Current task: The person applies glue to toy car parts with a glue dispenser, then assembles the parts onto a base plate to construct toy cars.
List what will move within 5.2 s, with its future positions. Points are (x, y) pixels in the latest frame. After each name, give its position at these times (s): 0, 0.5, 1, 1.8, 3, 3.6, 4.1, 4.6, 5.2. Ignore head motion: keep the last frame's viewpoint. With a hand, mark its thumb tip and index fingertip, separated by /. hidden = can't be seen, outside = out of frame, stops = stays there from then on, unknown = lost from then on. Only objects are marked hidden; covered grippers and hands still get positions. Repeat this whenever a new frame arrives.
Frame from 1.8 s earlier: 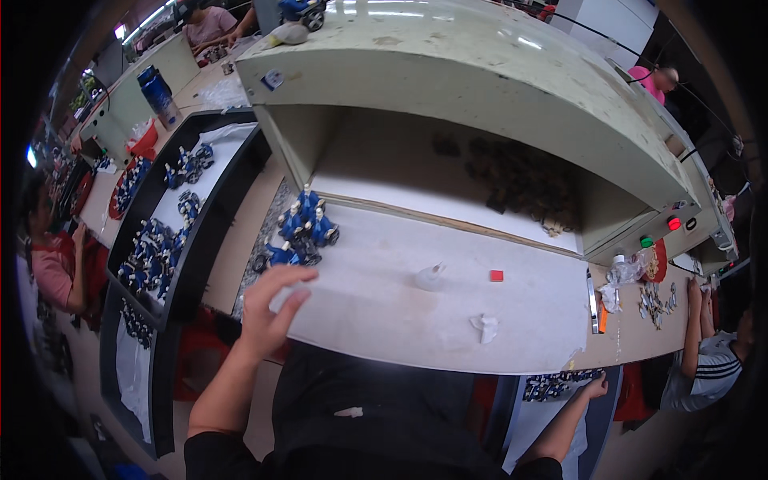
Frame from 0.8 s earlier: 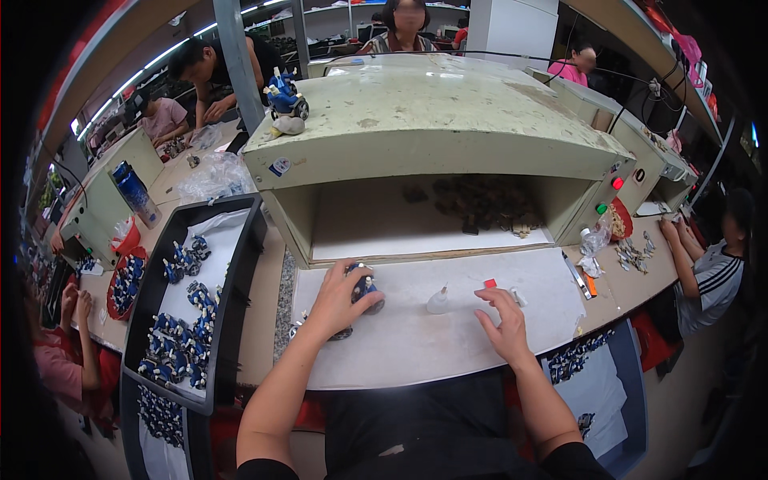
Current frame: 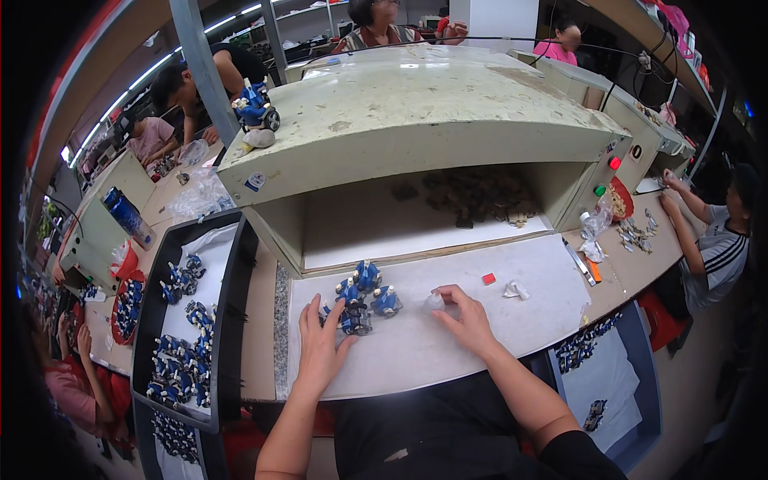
translucent glue bottle with needle tip: (434, 302) (439, 305) (439, 306) (469, 331) (471, 331) (469, 327) (460, 325) stops
blue-suited wheelchair figure toy: (329, 317) (326, 324) (337, 350) (403, 338) (399, 347) stops
left hand: (350, 341)/(340, 303) (324, 347)/(316, 312) (336, 374)/(327, 342) (403, 364)/(399, 327) (399, 373)/(385, 328) (403, 368)/(387, 323) (241, 362)/(251, 356) (203, 429)/(265, 348) (242, 396)/(291, 328)
right hand: (435, 314)/(438, 293) (439, 316)/(444, 296) (439, 315)/(445, 295) (468, 341)/(476, 324) (469, 342)/(477, 324) (468, 338)/(476, 319) (601, 291)/(613, 261) (660, 333)/(616, 279) (604, 312)/(588, 278)

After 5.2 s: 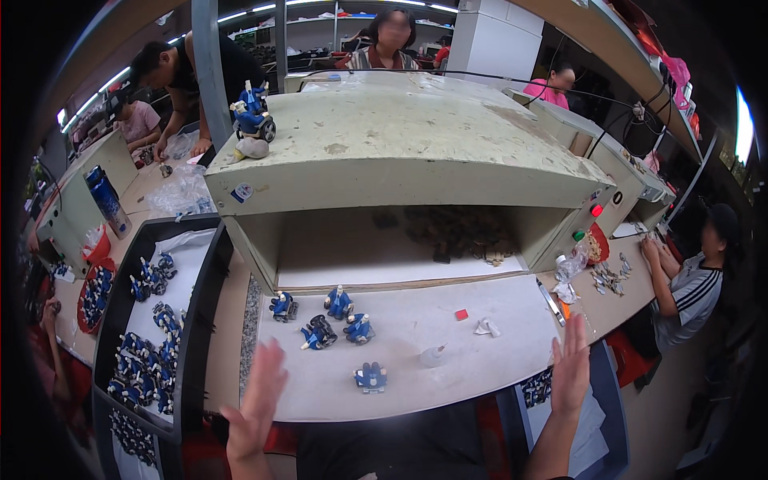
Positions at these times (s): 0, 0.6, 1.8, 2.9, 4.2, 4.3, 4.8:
translucent glue bottle with needle tip: (431, 356) (431, 356) (433, 361) (432, 364) (456, 358) (460, 360) (479, 378)
blue-suited wheelchair figure toy: (370, 378) (370, 378) (367, 382) (367, 386) (369, 362) (369, 361) (371, 368)
left hand: (212, 410)/(264, 345) (289, 405)/(312, 360) (374, 399)/(352, 359) (373, 396)/(362, 365) (370, 380)/(361, 338) (369, 382)/(361, 338) (370, 390)/(361, 346)
right hand: (577, 350)/(562, 317) (514, 360)/(500, 336) (419, 379)/(435, 345) (424, 376)/(429, 356) (445, 367)/(453, 350) (449, 370)/(456, 351) (474, 385)/(489, 370)

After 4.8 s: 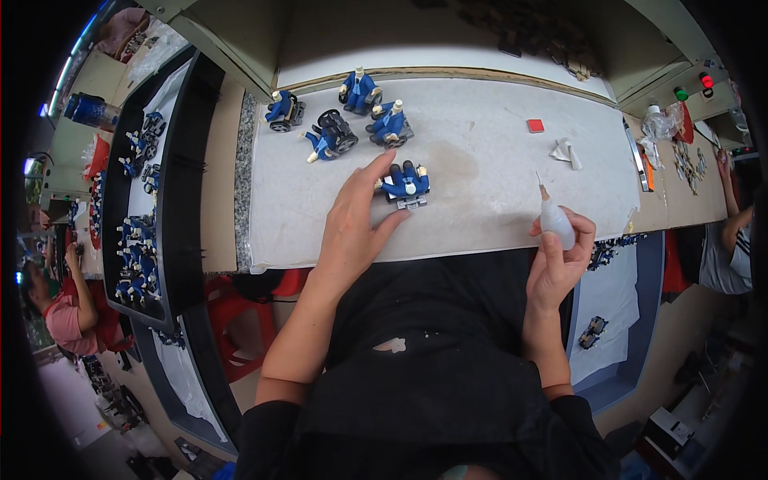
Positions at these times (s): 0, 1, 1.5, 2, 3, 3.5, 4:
translucent glue bottle with needle tip: (556, 223) (489, 246) (479, 247) stops
left hand: (402, 215)/(390, 151) (402, 218)/(404, 171) (403, 219)/(409, 168) stops
right hand: (543, 230)/(564, 215) (463, 258)/(497, 234) (450, 258)/(484, 235) stops

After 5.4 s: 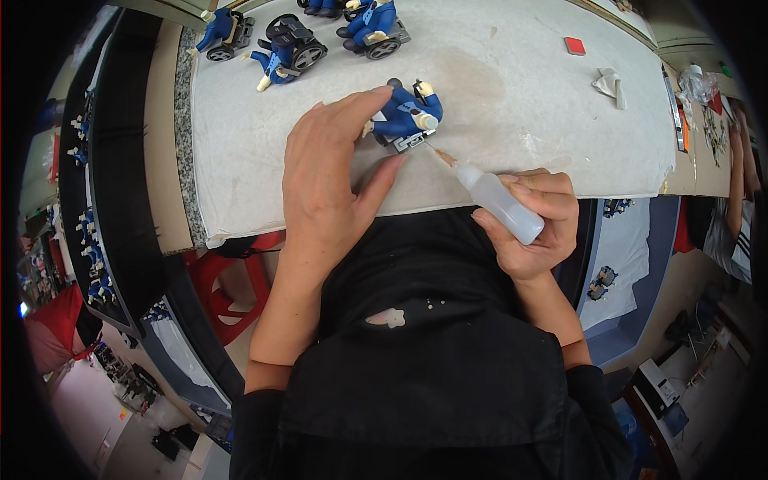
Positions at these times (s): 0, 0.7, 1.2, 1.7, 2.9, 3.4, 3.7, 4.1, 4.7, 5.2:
translucent glue bottle with needle tip: (503, 205) (507, 204) (502, 207) (506, 201) (506, 50) stops
blue-suited wheelchair figure toy: (404, 116) (405, 115) (405, 118) (404, 112) (421, 106) (425, 109) (432, 104) stops
gray toy backrest plate: hidden hidden hidden hidden hidden (606, 96) (485, 143) (453, 135) stops
left hand: (393, 158)/(378, 94) (395, 154)/(385, 93) (392, 158)/(376, 95) (394, 150)/(383, 89) (410, 148)/(403, 78) (406, 149)/(408, 78) (413, 140)/(414, 69) (417, 139)/(420, 73) (418, 139)/(425, 72) (423, 135)/(424, 77)
right hand: (470, 213)/(514, 190) (469, 212)/(515, 188) (463, 215)/(513, 191) (468, 213)/(521, 188) outside (617, 108)/(614, 85) (506, 152)/(507, 139) (485, 139)/(482, 128) (481, 140)/(476, 130) (479, 139)/(476, 128)

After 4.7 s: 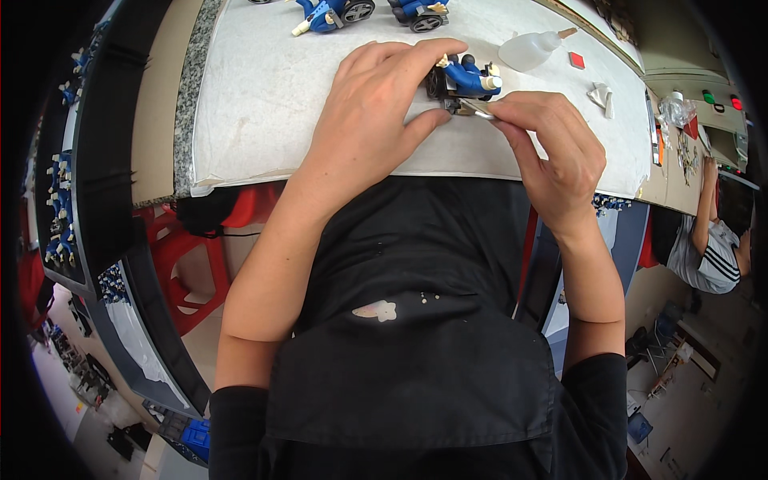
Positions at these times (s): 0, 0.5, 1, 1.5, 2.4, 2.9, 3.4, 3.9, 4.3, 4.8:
blue-suited wheelchair figure toy: (462, 82) (462, 82) (462, 83) (458, 81) (443, 68) (439, 74) (442, 78) (497, 190) (502, 205) (498, 206)
gray toy backrest plate: (475, 107) (474, 108) (475, 106) (470, 103) (466, 94) (465, 99) (446, 96) (491, 161) (493, 178) (495, 183)
left hand: (435, 114)/(460, 52) (442, 109)/(462, 54) (443, 109)/(460, 63) (462, 104)/(462, 64) (459, 100)/(451, 67) (447, 110)/(447, 72) (450, 112)/(449, 70) (489, 163)/(489, 128) (491, 181)/(498, 149) (503, 194)/(501, 164)
right hand: (500, 119)/(501, 105) (498, 117)/(502, 104) (496, 113)/(503, 106) (498, 110)/(497, 95) (494, 93)/(494, 88) (491, 106)/(496, 97) (479, 113)/(487, 97) (466, 209)/(528, 136) (463, 216)/(519, 149) (456, 222)/(516, 156)

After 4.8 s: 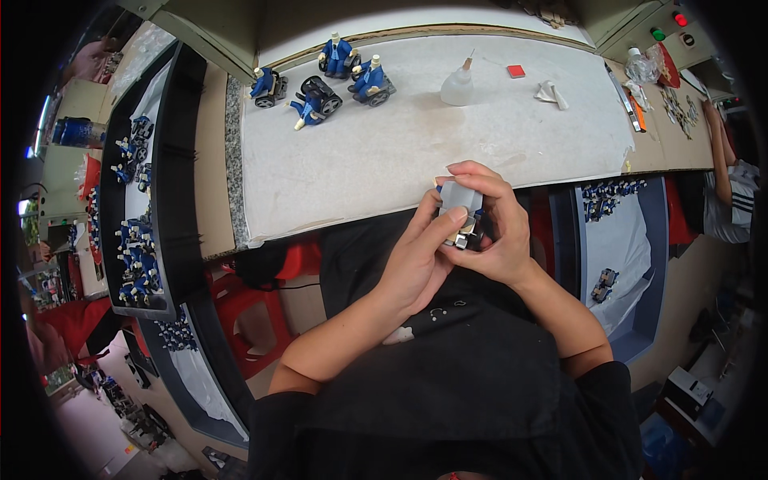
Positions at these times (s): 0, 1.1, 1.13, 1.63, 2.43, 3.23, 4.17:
blue-suited wheelchair figure toy: (464, 218) (454, 286) (453, 288) (451, 304) (452, 298) (461, 270) (604, 214)
gray toy backrest plate: (457, 202) (475, 288) (473, 290) (471, 307) (468, 299) (477, 281) hidden
left hand: (458, 208)/(464, 186) (445, 323)/(458, 252) (445, 327)/(458, 253) (443, 342)/(465, 279) (447, 333)/(465, 272) (445, 309)/(471, 240) (500, 267)/(514, 213)
right hand: (441, 240)/(461, 176) (459, 317)/(478, 287) (458, 319)/(478, 290) (455, 332)/(480, 304) (454, 319)/(467, 303) (462, 295)/(483, 269) (611, 223)/(618, 218)

